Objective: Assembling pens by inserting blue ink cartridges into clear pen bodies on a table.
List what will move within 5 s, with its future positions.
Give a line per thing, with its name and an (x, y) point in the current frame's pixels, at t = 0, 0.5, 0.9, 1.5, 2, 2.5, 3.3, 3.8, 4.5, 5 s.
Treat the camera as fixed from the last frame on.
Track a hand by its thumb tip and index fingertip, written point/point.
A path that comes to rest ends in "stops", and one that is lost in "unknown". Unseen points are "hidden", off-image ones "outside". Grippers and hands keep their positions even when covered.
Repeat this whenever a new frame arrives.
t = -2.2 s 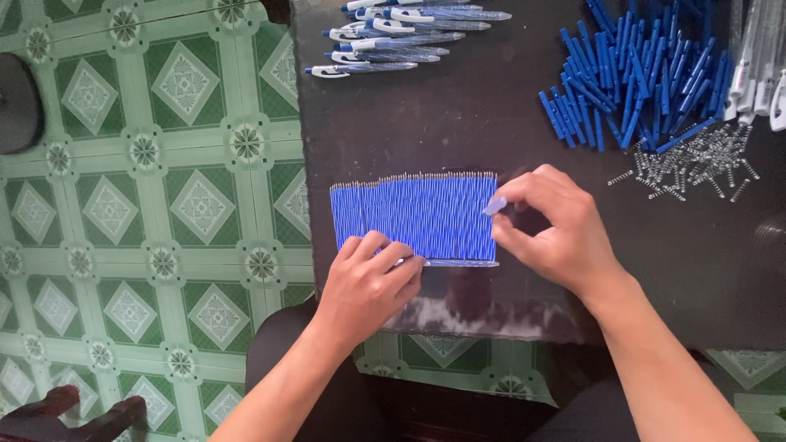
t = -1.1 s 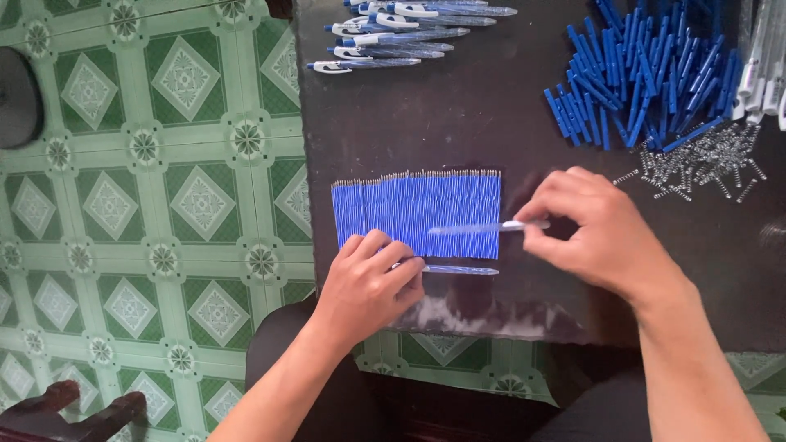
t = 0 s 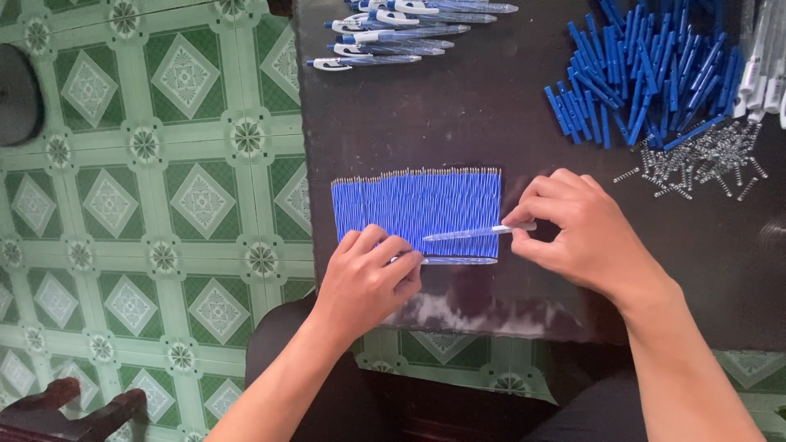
empty clear pen barrel with white clip: (480, 232) (482, 207) (484, 183) (473, 159) (471, 162) (471, 160) (470, 181) (471, 200) (470, 207) (471, 218)
right hand: (518, 232)/(512, 235) (521, 213)/(516, 210) (525, 190)/(520, 189) (513, 159)/(504, 154) (513, 161)/(504, 154) (517, 160)/(506, 154) (511, 179)/(504, 175) (513, 199)/(504, 197) (511, 205)/(502, 203) (511, 212)/(504, 213)

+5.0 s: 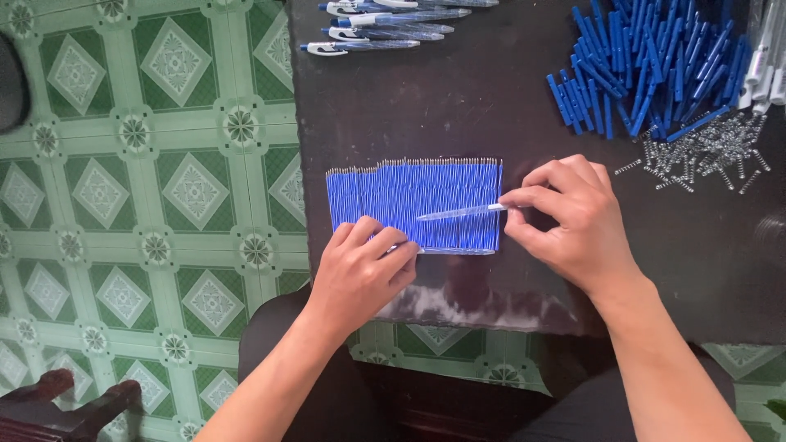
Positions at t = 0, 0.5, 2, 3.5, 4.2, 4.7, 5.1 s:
clear pen with white clip and blue refill: (437, 250) (434, 265) (437, 256) (385, 257) (384, 252) (381, 262) (378, 252)
empty clear pen barrel with white clip: (473, 211) (482, 221) (521, 220) (461, 229) stops
left hand: (402, 244)/(404, 257) (399, 258)/(401, 268) (409, 255)/(410, 257) (356, 254)/(355, 262) (356, 248)/(356, 255) (353, 258)/(352, 269) (351, 247)/(350, 257)
right hand: (513, 206)/(506, 206) (522, 218)/(517, 217) (560, 218)/(550, 221) (496, 231)/(490, 227) (495, 227)/(489, 225) (501, 227)/(493, 225) (503, 227)/(495, 223)

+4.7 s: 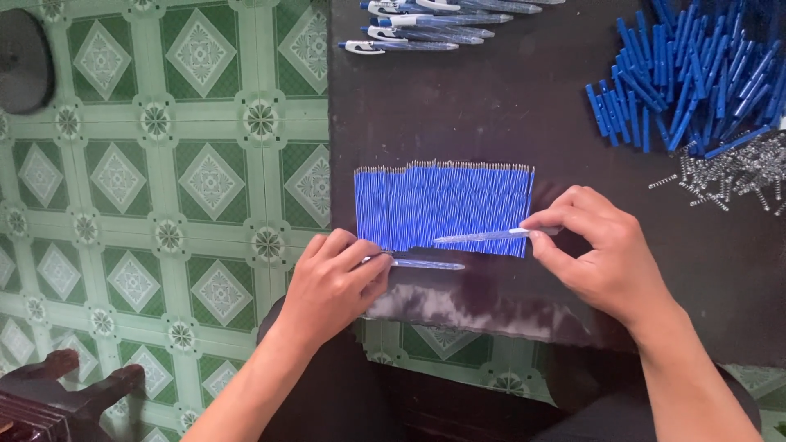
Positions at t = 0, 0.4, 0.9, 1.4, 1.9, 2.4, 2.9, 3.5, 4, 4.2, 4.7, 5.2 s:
clear pen with white clip and blue refill: (409, 263) (406, 253) (407, 250) (408, 252) (406, 250) (405, 250) (406, 254) (398, 262) (398, 257) (397, 256) stops
empty clear pen barrel with white clip: (495, 235) (496, 235) (498, 234) (485, 153) (488, 152) (488, 156) (486, 151) (460, 209) (468, 226) (468, 226) (485, 225) (485, 225)
left hand: (381, 256)/(380, 268) (379, 246)/(378, 255) (377, 245)/(379, 251) (380, 246)/(379, 255) (377, 247)/(378, 253) (376, 246)/(377, 253) (377, 250)/(379, 254) (362, 257)/(370, 262) (363, 253)/(368, 260) (365, 252)/(369, 257) (370, 248)/(374, 255) (367, 245)/(372, 252)
right hand: (534, 234)/(526, 232) (536, 235)/(529, 230) (536, 236)/(529, 231) (529, 153)/(522, 153) (528, 150)/(520, 148) (525, 154)/(520, 152) (527, 150)/(519, 147) (496, 210)/(491, 202) (503, 226)/(494, 222) (500, 225)/(493, 222) (525, 224)/(514, 221) (525, 225)/(513, 222)

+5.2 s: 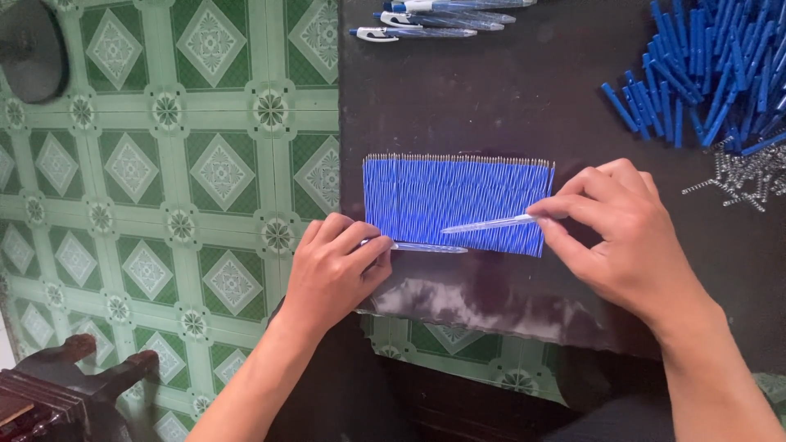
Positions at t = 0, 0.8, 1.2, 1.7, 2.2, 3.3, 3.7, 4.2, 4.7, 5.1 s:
clear pen with white clip and blue refill: (410, 247) (377, 244) (381, 248) (379, 244) (377, 244) stops
empty clear pen barrel with white clip: (501, 222) (478, 212) (442, 217) (440, 219) (440, 223) (426, 216) (441, 174) (439, 178) stops
left hand: (378, 240)/(383, 248) (352, 239)/(352, 245) (356, 241)/(356, 246) (353, 238)/(354, 243) (352, 238)/(352, 242) (344, 238)/(346, 243) stops
right hand: (544, 223)/(532, 220) (523, 212)/(516, 205) (478, 217)/(470, 212) (475, 217)/(467, 215) (471, 221)/(463, 218) (460, 215)/(454, 213) (474, 172)/(470, 170) (471, 177)/(467, 175) stops

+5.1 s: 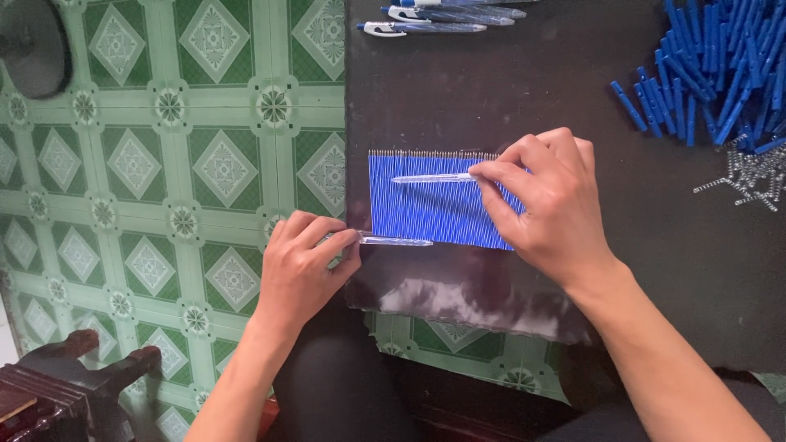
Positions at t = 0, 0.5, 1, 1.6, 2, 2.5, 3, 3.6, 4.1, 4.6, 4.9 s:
empty clear pen barrel with white clip: (447, 178) (445, 178) (450, 177) (450, 180) (450, 185) (448, 191) (445, 205) (461, 149) (457, 149) (445, 150) (507, 102)
right hand: (479, 177)/(475, 173) (481, 174)/(475, 172) (484, 175)/(478, 173) (483, 179)/(478, 175) (483, 184)/(475, 178) (482, 192)/(474, 187) (479, 200)/(470, 199) (498, 152)/(493, 150) (495, 149)/(488, 145) (482, 152)/(473, 149) (560, 119)/(557, 114)

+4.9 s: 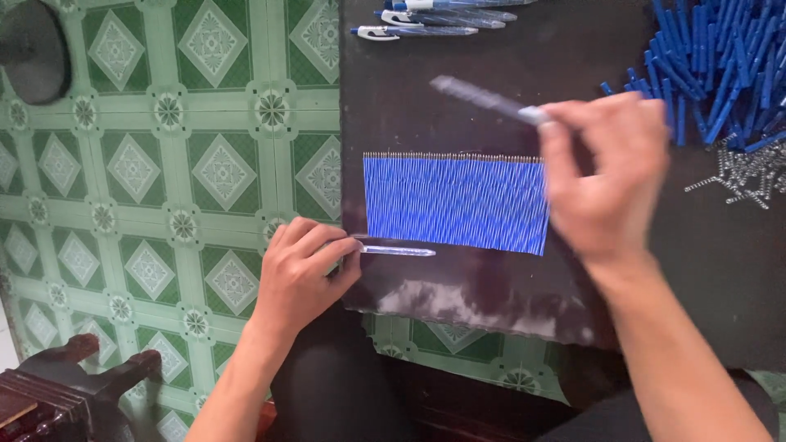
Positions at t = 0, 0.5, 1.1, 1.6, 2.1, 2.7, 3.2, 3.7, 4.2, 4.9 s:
clear pen with white clip and blue refill: (379, 249) (448, 137) (535, 183) (451, 152) (484, 160) (469, 184) (458, 175) (392, 155) (378, 158) (415, 183)
empty clear pen barrel with white clip: (497, 103) (784, 392) (550, 182) hidden hidden hidden hidden hidden hidden hidden
blue plastic pen plunger: hidden hidden hidden hidden hidden hidden (524, 223) (537, 210) (696, 132) hidden
left hand: (351, 241)/(352, 252) (449, 193)/(449, 191) (529, 232)/(524, 219) (449, 193)/(450, 189) (467, 197)/(467, 198) (443, 160)/(455, 131) (435, 145)/(438, 153) (343, 126)/(368, 130) (337, 133)/(360, 142) (364, 170)/(389, 161)
right hand: (549, 119)/(546, 115) outside (546, 223)/(539, 223) outside outside (533, 221)/(514, 258) (523, 229)/(517, 237) (553, 217)/(534, 220) (703, 142)/(702, 130) (516, 225)/(499, 215)

